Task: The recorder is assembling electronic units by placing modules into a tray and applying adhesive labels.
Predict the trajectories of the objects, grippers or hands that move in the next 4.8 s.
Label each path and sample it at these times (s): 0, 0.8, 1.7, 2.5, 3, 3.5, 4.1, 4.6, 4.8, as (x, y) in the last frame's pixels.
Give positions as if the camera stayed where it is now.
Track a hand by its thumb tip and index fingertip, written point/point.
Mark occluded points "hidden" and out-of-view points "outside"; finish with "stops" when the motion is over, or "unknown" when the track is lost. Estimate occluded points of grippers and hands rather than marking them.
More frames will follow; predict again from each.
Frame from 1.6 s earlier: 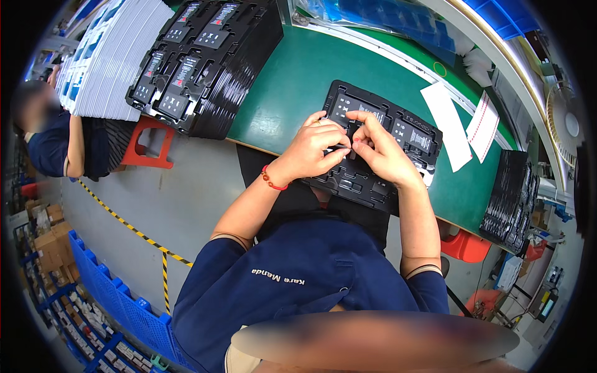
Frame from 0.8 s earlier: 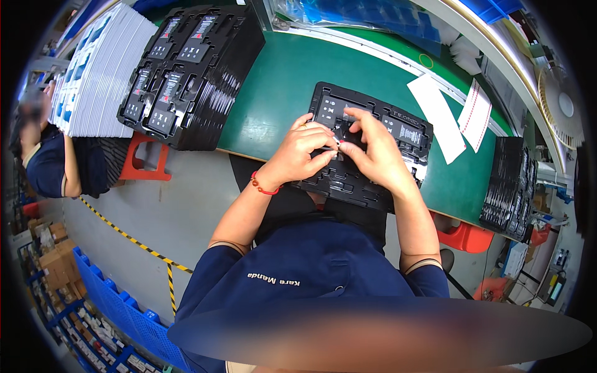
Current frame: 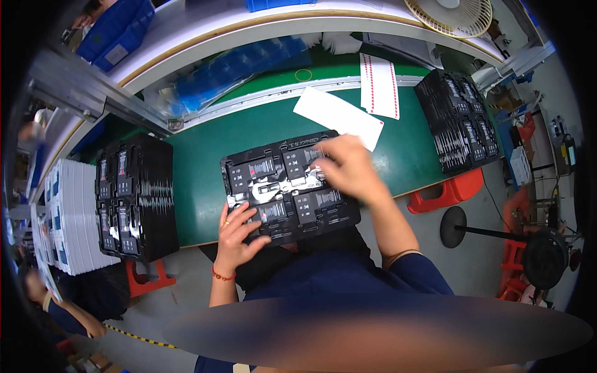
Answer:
blank white backing sheet: (339, 116) (339, 116) (339, 116) (339, 116) (339, 116) (339, 116) (356, 145) (408, 183) hidden
small red-tabbed adhesive label: hidden (375, 129) (314, 147) (312, 142) (307, 142) hidden hidden hidden hidden
left hand: (268, 239)/(258, 226) (295, 181)/(302, 159) (294, 158)/(294, 151) (294, 158)/(294, 151) (292, 158)/(293, 151) (286, 157)/(287, 151) (288, 164)/(280, 140) (279, 164)/(270, 134) (282, 169)/(274, 138)
right hand: (315, 166)/(318, 149) (381, 129)/(382, 129) (311, 141)/(307, 134) (311, 146)/(306, 136) (315, 146)/(314, 138) (305, 151)/(309, 148) (359, 189)/(374, 161) (390, 199)/(394, 191) (365, 182)/(372, 176)

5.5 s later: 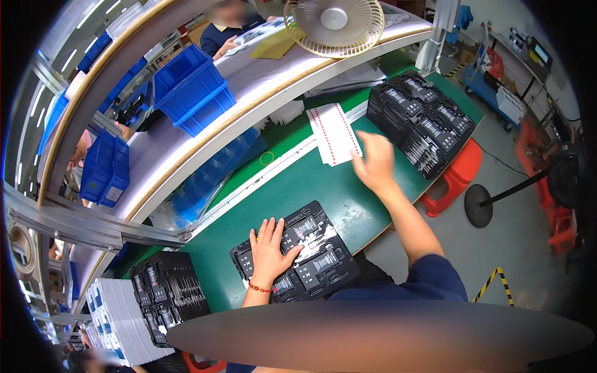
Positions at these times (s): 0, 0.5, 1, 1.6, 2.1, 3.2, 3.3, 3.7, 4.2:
white label sheet with red tabs: (335, 133) (345, 125) (303, 136) (285, 214) (286, 216) (289, 218) (293, 222) stops
left hand: (302, 247)/(281, 221) (301, 244)/(283, 220) (283, 235)/(255, 213) (264, 231)/(237, 212) (267, 235)/(256, 223) (266, 241)/(258, 236) (266, 241)/(259, 237) (259, 240)/(254, 239) (256, 239)/(251, 238)
right hand: (356, 150)/(366, 133) (334, 134)/(350, 117) (321, 153)/(313, 141) (273, 236)/(260, 212) (271, 233)/(267, 223) (274, 235)/(269, 226) (275, 236)/(270, 228) (279, 235)/(274, 226) (283, 228)/(275, 212)

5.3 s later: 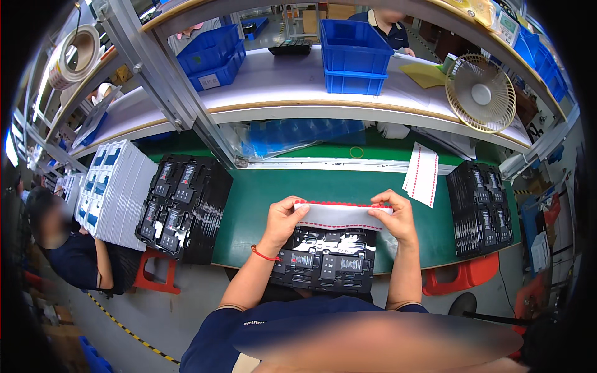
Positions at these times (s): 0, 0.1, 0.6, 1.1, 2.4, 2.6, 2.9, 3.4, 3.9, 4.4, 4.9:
white label sheet with red tabs: (341, 215) (343, 216) (350, 215) (352, 216) (419, 201) (419, 202) (420, 202) (420, 203) (419, 204) (417, 202) (411, 219)
left hand: (307, 207)/(308, 207) (307, 206)/(309, 208) (311, 207)/(313, 212) (314, 209)/(317, 210) (330, 239)/(331, 213) stops
right hand: (368, 213)/(372, 203) (371, 212)/(376, 202) (387, 205)/(393, 197) (391, 203)/(395, 194) (445, 215)/(451, 209) (444, 215)/(451, 208) (444, 215)/(451, 209) (445, 216)/(452, 209) (444, 216)/(452, 209) (443, 215)/(450, 206) (442, 223)/(444, 212)

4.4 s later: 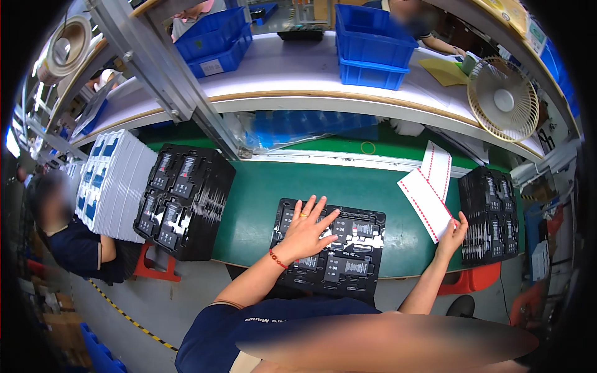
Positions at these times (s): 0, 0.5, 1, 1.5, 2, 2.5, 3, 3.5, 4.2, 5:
white label sheet with red tabs: (426, 204) (420, 221) (428, 229) (418, 232) stops
small red-tabbed adhesive label: hidden hidden hidden (402, 203) (393, 239) (355, 251) (353, 250) (352, 251) hidden hidden
left hand: (335, 239)/(338, 212) (329, 237)/(333, 211) (327, 236)/(332, 211) (327, 252)/(336, 223) (326, 277)/(339, 266) (344, 261)/(344, 256) (344, 259)/(344, 254) (344, 259)/(345, 254) (341, 261)/(343, 256) (280, 252)/(267, 236)
right hand: (452, 220)/(460, 212) (450, 228)/(453, 218) (407, 203)/(410, 195) (405, 206)/(405, 203) (390, 234)/(391, 233) (356, 250)/(354, 236) (352, 253)/(350, 236) (353, 256)/(352, 238) (354, 261)/(354, 256) (372, 257)/(384, 245)

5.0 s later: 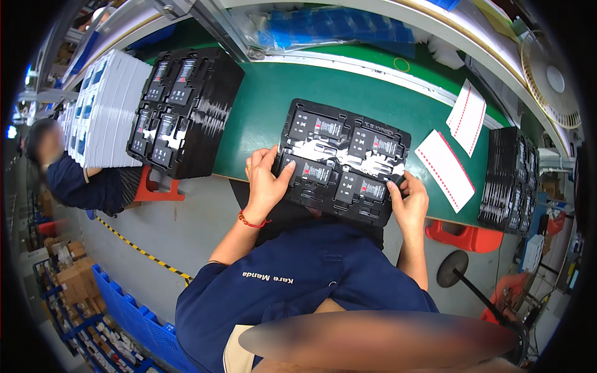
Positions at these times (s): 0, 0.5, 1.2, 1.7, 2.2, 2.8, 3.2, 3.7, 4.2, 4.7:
black tray of four batteries: (341, 161) (340, 157) (171, 112) stops
small red-tabbed adhesive label: hidden hidden hidden hidden hidden hidden (433, 140) (342, 112) (336, 116) (337, 114)
left hand: (290, 166)/(275, 147) (280, 151)/(276, 134) (155, 164)/(148, 163) (159, 153)/(149, 149) (260, 142)/(257, 125) (302, 151)/(320, 129) (306, 147)/(317, 129) (325, 122)/(324, 117) (331, 121)/(329, 117) (331, 119)/(329, 115)
right hand: (390, 185)/(404, 174) (417, 163)/(415, 156) (383, 152)/(392, 136) (382, 154)/(391, 140) (385, 146)/(392, 132) (433, 138)/(435, 134) (433, 142)/(434, 141) (340, 109)/(341, 106) (339, 113)/(335, 96) (337, 115)/(334, 98)

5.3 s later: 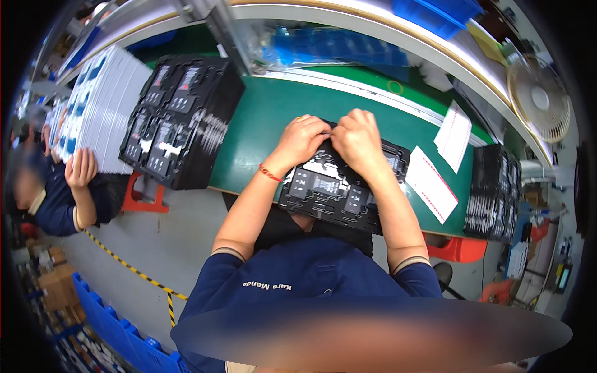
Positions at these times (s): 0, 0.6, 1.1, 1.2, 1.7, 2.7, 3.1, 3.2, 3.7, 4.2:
small red-tabbed adhesive label: hidden hidden hidden (415, 156) (422, 163) (324, 174) (322, 173) (321, 172) hidden hidden
left hand: (325, 136)/(325, 132) (319, 162)/(316, 145) (313, 158)/(313, 144) (311, 159)/(311, 144) (291, 202)/(304, 185) (315, 179)/(313, 175) (315, 178)/(312, 175) (315, 178)/(312, 175) (314, 178)/(313, 175) (303, 196)/(305, 185)
right hand: (334, 137)/(338, 137) (414, 156)/(420, 149) (411, 158)/(417, 151) (413, 158)/(417, 153) (421, 162)/(421, 162) (324, 171)/(320, 155) (322, 173)/(320, 156) (322, 175)/(321, 157) (325, 177)/(326, 173) (385, 162)/(390, 152)

